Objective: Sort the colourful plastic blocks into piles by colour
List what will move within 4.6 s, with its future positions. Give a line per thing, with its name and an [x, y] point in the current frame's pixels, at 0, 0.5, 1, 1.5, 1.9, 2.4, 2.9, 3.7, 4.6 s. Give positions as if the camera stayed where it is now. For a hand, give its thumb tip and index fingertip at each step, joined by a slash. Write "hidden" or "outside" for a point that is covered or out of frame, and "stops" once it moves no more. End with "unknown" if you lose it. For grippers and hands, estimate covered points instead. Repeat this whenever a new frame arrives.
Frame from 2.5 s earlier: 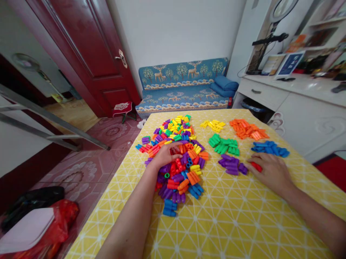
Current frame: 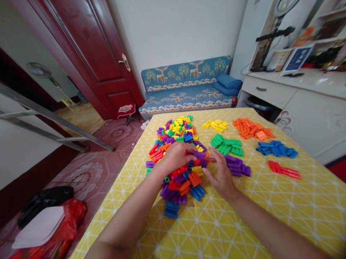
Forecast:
purple plastic block: [200, 155] [203, 166] [202, 166] [203, 166] [206, 165] [214, 175] [217, 179] [210, 175] hidden
purple plastic block: hidden hidden [167, 169] [180, 154] [188, 159] [201, 167] [211, 158] [214, 164] [217, 163]
left hand: [196, 156]/[198, 151] [181, 168]/[184, 166] [163, 176]/[171, 161] [184, 151]/[184, 149] [191, 159]/[193, 157] [203, 170]/[203, 166] [198, 166]/[196, 155] [188, 159]/[191, 154] [192, 165]/[190, 160]
right hand: [205, 168]/[209, 151] [207, 170]/[206, 164] [205, 170]/[204, 165] [206, 168]/[204, 164] [209, 167]/[207, 161] [203, 174]/[203, 167] [214, 162]/[212, 159] [213, 160]/[211, 155] [212, 164]/[210, 161]

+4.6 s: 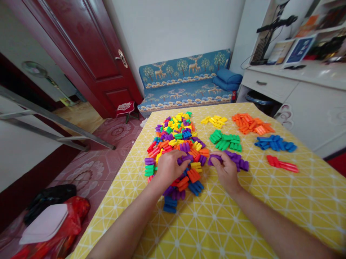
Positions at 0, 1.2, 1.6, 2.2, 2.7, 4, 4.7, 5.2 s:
purple plastic block: [215, 159] [276, 151] [279, 156] [278, 155] [277, 154] hidden hidden hidden
red plastic block: hidden hidden hidden hidden hidden [153, 152] [157, 151] [167, 144]
left hand: [190, 161]/[188, 156] [177, 156]/[184, 149] [177, 156]/[185, 149] [177, 156]/[184, 149] [177, 156]/[185, 149] [176, 153]/[178, 146] [161, 157]/[161, 147] [173, 148]/[170, 135]
right hand: [209, 159]/[207, 157] [281, 148]/[285, 147] [284, 152]/[285, 151] unknown

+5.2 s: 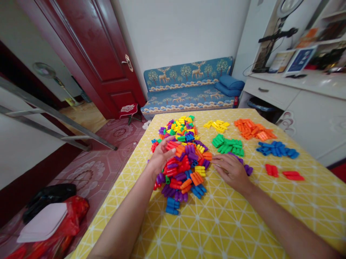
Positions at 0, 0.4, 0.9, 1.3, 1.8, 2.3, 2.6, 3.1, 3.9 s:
red plastic block: [172, 146] [186, 153] [172, 144] [194, 162] [266, 154] [281, 168] [282, 164] stops
orange plastic block: [180, 151] [194, 158] [189, 158] [199, 164] [213, 173] stops
red plastic block: hidden hidden hidden hidden hidden hidden [188, 163] [188, 160] [198, 156]
left hand: [177, 150]/[174, 137] [192, 159]/[189, 148] [174, 146]/[171, 136] [197, 163]/[194, 147] [184, 154]/[187, 153] [179, 155]/[181, 151] [189, 168]/[187, 154] [189, 163]/[191, 158] [186, 162]/[186, 150]
right hand: [216, 166]/[211, 162] [194, 167]/[197, 152] [191, 166]/[190, 151] [195, 166]/[189, 154] [258, 156]/[258, 149] [273, 166]/[269, 158] [235, 168]/[229, 162] [193, 163]/[189, 151] [200, 157]/[198, 155]

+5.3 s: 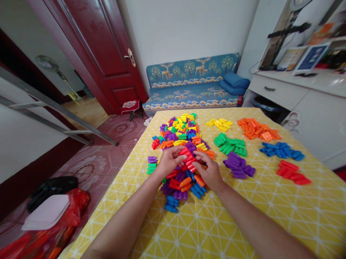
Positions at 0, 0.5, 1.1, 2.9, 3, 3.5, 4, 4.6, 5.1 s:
red plastic block: [191, 164] [194, 164] [267, 164] [277, 165] stops
red plastic block: [155, 144] [155, 144] [155, 144] hidden [158, 142] [180, 146] [181, 148] [192, 151] [199, 155]
blue plastic block: hidden hidden hidden hidden [162, 140] [192, 149] [198, 154] hidden hidden
right hand: [194, 162]/[193, 153] [196, 160]/[195, 152] [269, 155]/[268, 155] [191, 158]/[190, 154] [191, 158]/[190, 154] [192, 156]/[194, 148] [198, 153]/[196, 149] [193, 156]/[192, 146] [196, 153]/[197, 145]

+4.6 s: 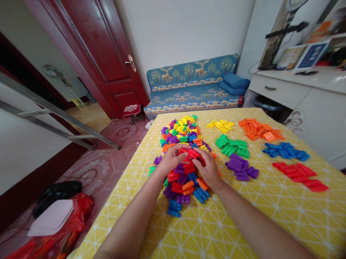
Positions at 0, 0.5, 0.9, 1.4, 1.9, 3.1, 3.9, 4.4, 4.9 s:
red plastic block: [193, 154] [200, 157] [202, 159] [196, 165] [196, 165] [283, 168] hidden hidden hidden
red plastic block: hidden [187, 162] [189, 165] [178, 151] [181, 151] [181, 151] [186, 161] [187, 157] [177, 154]
left hand: [191, 154]/[191, 149] [180, 150]/[182, 144] [190, 178]/[195, 160] [184, 151]/[183, 148] [184, 153]/[185, 146] [184, 153]/[186, 148] [191, 161]/[190, 161] [184, 153]/[187, 153] [173, 149]/[175, 144]
right hand: [194, 159]/[194, 149] [198, 156]/[198, 147] [199, 156]/[197, 149] [188, 165]/[187, 155] [189, 166]/[192, 164] [273, 162]/[273, 161] [195, 163]/[195, 152] [200, 158]/[199, 150] [200, 157]/[198, 151]

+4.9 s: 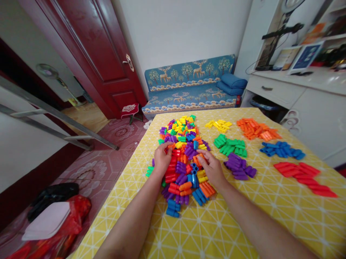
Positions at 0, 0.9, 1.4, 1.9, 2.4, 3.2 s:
orange plastic block: [199, 159] [201, 165] [200, 171] [199, 172] [197, 173] [202, 166]
orange plastic block: [170, 147] [189, 162] [188, 164] [191, 167] [185, 172] [196, 152]
yellow plastic block: [180, 145] [196, 155] [195, 156] [194, 156] [196, 183] [196, 183]
left hand: [172, 149]/[174, 144] [190, 159]/[197, 148] [196, 162]/[200, 154] [197, 165]/[198, 150] [191, 152]/[192, 153] [191, 156]/[191, 149]
right hand: [199, 157]/[196, 151] [196, 160]/[193, 161] [195, 162]/[196, 166] [194, 163]/[191, 163] [188, 172]/[188, 171] [201, 155]/[199, 153]

